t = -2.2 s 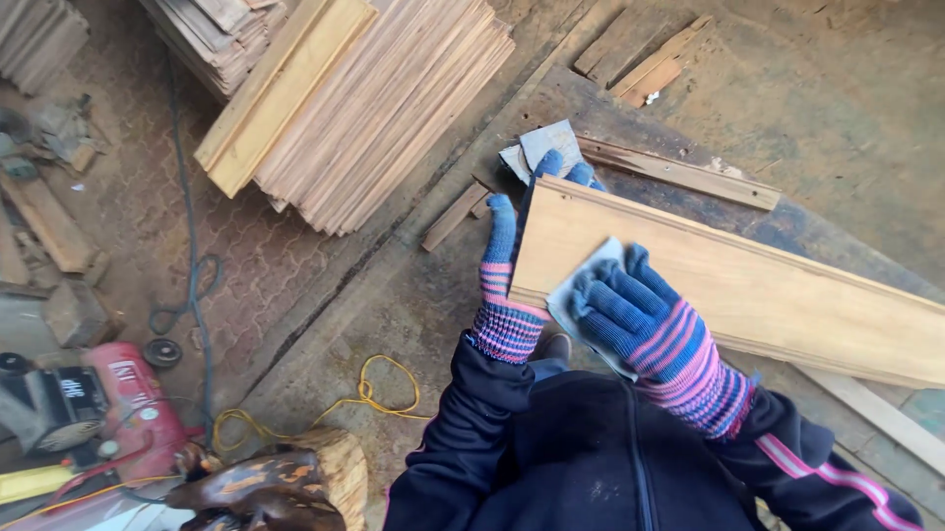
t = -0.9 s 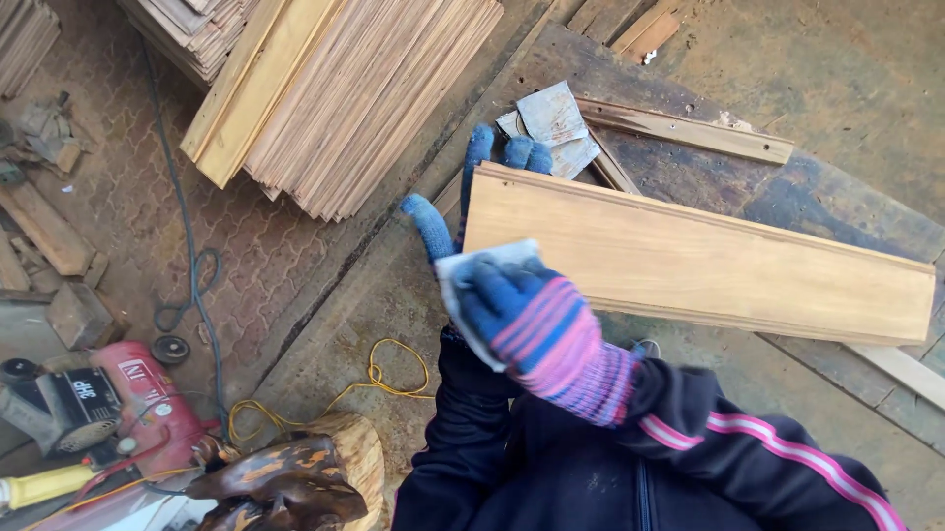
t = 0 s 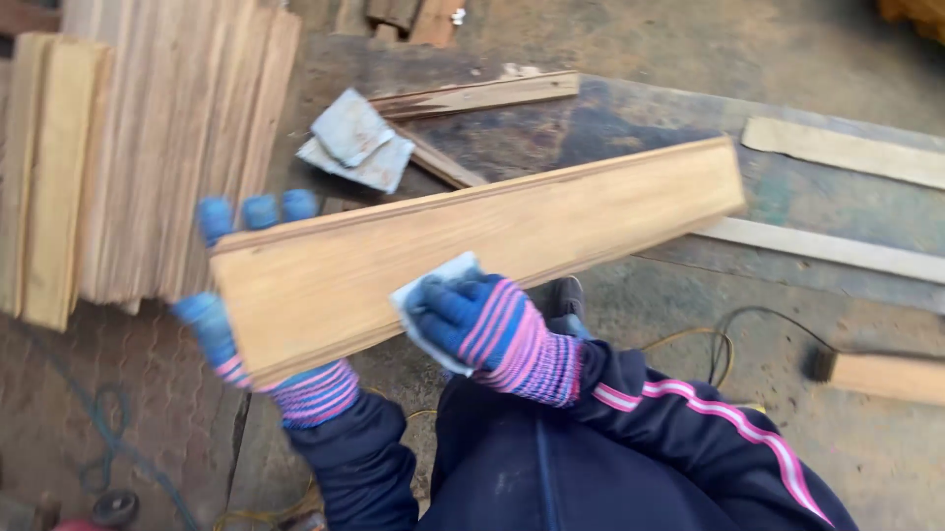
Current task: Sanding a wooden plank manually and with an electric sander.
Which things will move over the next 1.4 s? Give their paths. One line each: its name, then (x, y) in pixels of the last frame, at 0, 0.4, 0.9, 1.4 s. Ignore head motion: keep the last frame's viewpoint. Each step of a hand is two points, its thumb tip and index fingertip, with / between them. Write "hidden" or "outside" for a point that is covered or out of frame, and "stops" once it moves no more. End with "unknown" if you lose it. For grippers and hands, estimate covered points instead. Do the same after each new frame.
light wooden plank with grooved edges: (480, 251) (482, 256) (466, 261) (597, 226)
folded gray sandpaper sheet: (433, 305) (607, 239) (661, 210) (727, 180)
left hand: (180, 306)/(229, 222) (222, 332)/(250, 256) (253, 303)/(288, 240) (343, 298)/(358, 279)
right hand: (456, 331)/(437, 309) (604, 270)/(591, 247) (657, 227)/(655, 217) (719, 216)/(711, 184)

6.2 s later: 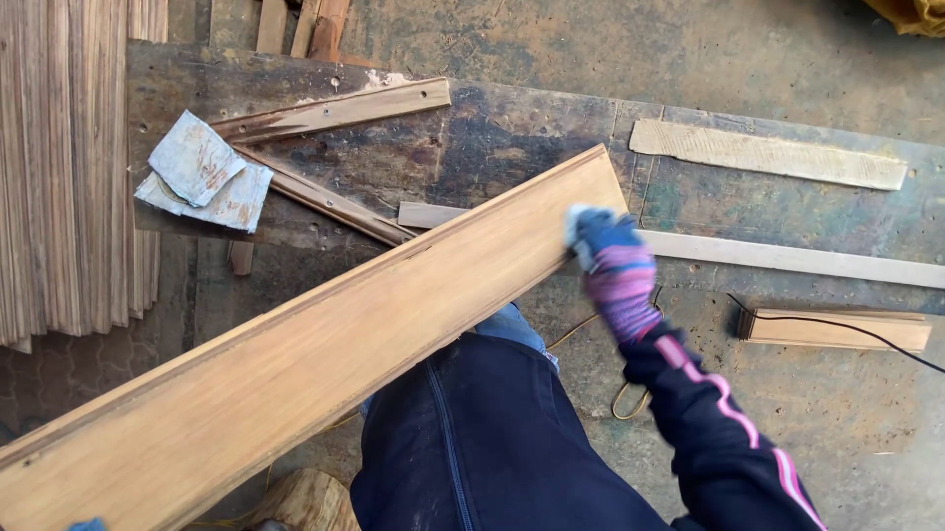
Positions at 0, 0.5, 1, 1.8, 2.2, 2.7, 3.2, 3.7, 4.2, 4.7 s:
light wooden plank with grooved edges: hidden hidden (320, 360) (450, 288) (415, 289) (433, 297) (474, 264) (444, 260) (478, 253) (475, 285)
folded gray sandpaper sheet: (580, 227) (586, 193) (606, 170) (525, 233) (498, 267) (344, 333) (371, 332) (368, 335) (349, 332) (328, 359)
right hand: (579, 244)/(575, 242) (583, 200)/(583, 188) (610, 199)/(600, 168) (525, 288)/(509, 234) (510, 295)/(488, 273) (361, 359)/(334, 346) (383, 358)/(350, 333) (381, 363)/(345, 340) (364, 366)/(330, 339) (333, 390)/(305, 364)

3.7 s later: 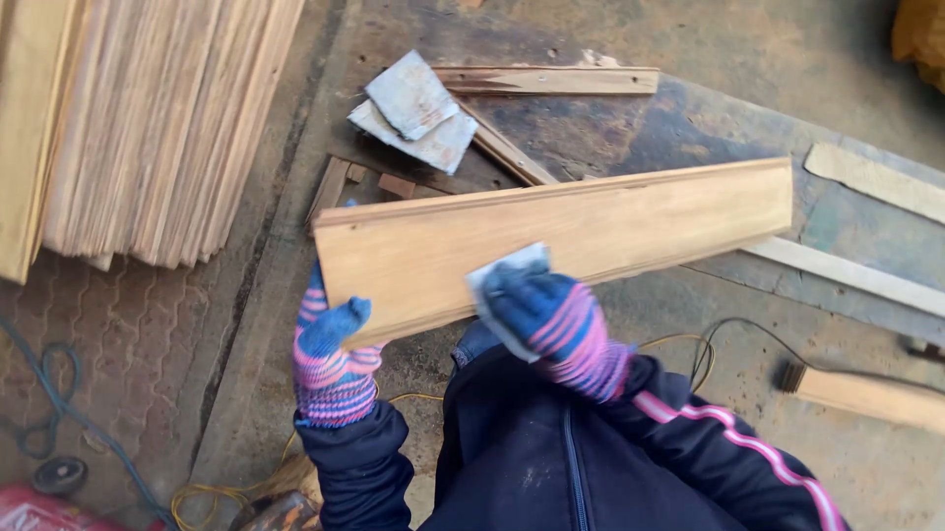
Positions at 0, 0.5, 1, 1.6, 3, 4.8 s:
light wooden plank with grooved edges: (558, 236) (589, 234) (630, 248) (590, 240) hidden (652, 257)
folded gray sandpaper sheet: (502, 292) (486, 286) (465, 310) (387, 323) (749, 176) (529, 290)
left hand: (356, 302)/(356, 261) (330, 285)/(376, 273) (328, 274)/(417, 225) (264, 302)/(370, 219) unknown
right hand: (507, 322)/(483, 293) (495, 322)/(469, 291) (464, 342)/(443, 312) (395, 368)/(365, 342) (734, 179)/(728, 173) (555, 316)/(540, 298)

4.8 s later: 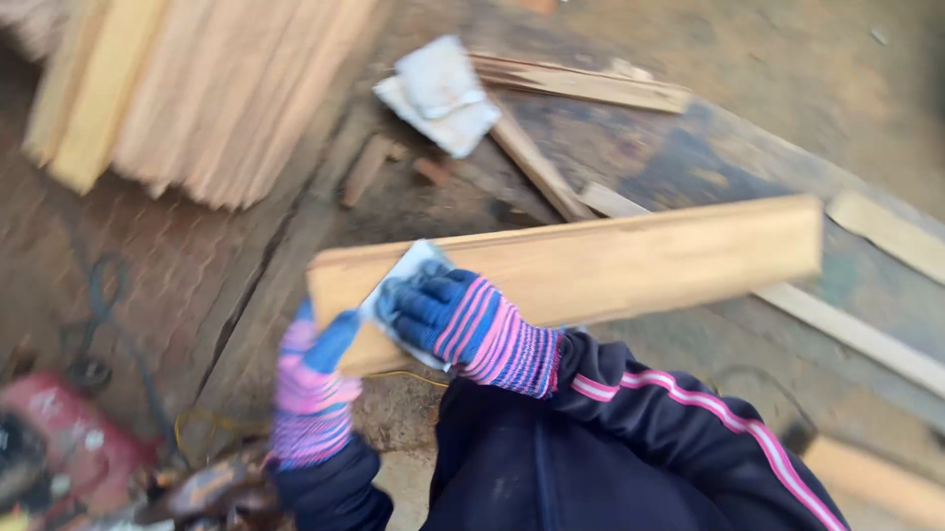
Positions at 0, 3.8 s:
light wooden plank with grooved edges: (569, 273) (516, 249)
folded gray sandpaper sheet: (405, 295) (712, 183)
left hand: (354, 337)/(340, 294) (338, 325)/(309, 296)
right hand: (432, 328)/(414, 307) (736, 195)/(735, 174)

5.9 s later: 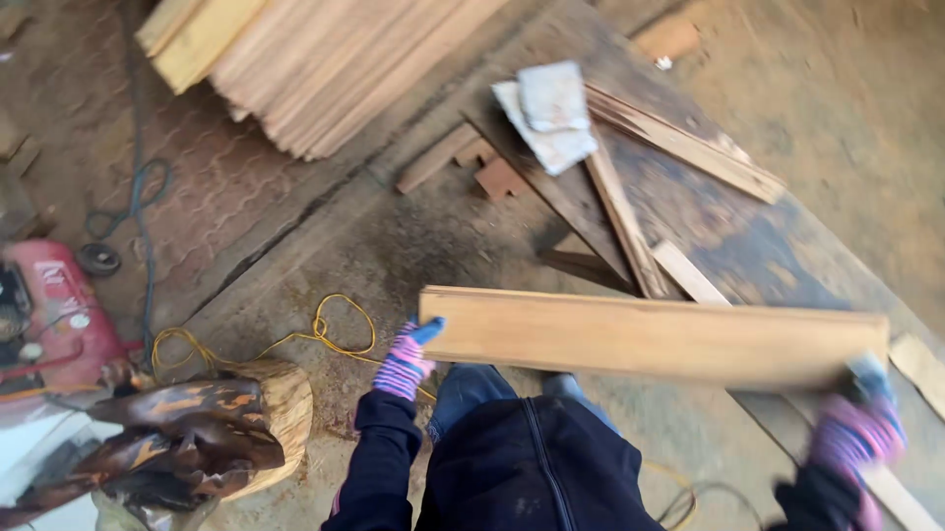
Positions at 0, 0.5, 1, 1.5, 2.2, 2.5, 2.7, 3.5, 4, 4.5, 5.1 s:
light wooden plank with grooved edges: (650, 336) (612, 425) (497, 347) (291, 248) (341, 124) (318, 90) (301, 90) (265, 39) (218, 17) hidden hidden
folded gray sandpaper sheet: (865, 375) (747, 392) (638, 408) (536, 423) (494, 405) (446, 426) (429, 416) (441, 441) (434, 364) (460, 403) (569, 443)
left hand: (441, 336)/(439, 319) (488, 400)/(509, 371) (355, 370)/(382, 358) (219, 374)/(233, 356) (255, 219)/(268, 226) (223, 172)/(217, 189) (191, 174)/(161, 191) (219, 184)/(189, 139) (294, 175)/(274, 135) (440, 223)/(438, 198) (582, 462)/(588, 460)

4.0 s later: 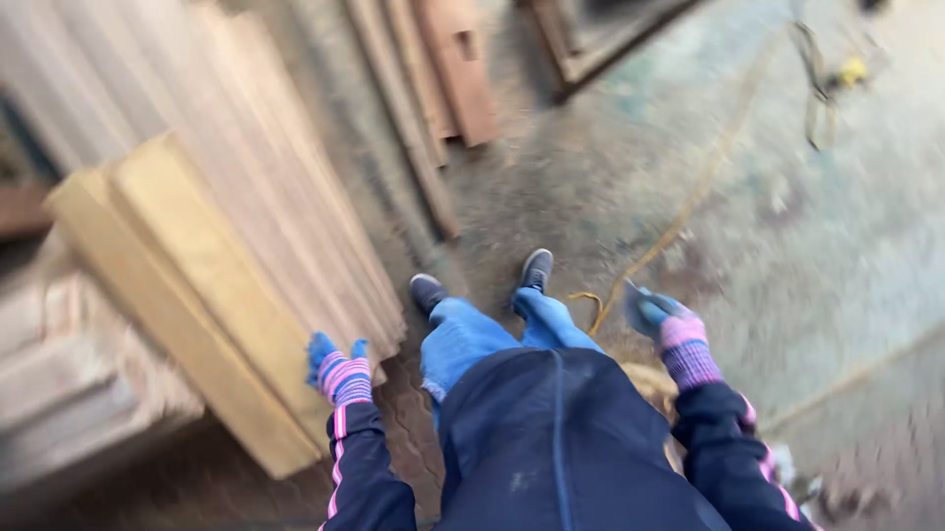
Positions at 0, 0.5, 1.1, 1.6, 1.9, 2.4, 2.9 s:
folded gray sandpaper sheet: (636, 307) (700, 302) (858, 192) outside outside outside outside
left hand: (363, 340)/(316, 336) (484, 218)/(457, 207) (917, 183)/(911, 174) outside outside outside outside
right hand: (650, 307)/(647, 295) (713, 308)/(714, 300) (882, 211)/(889, 197) outside outside outside (907, 129)/(901, 136)

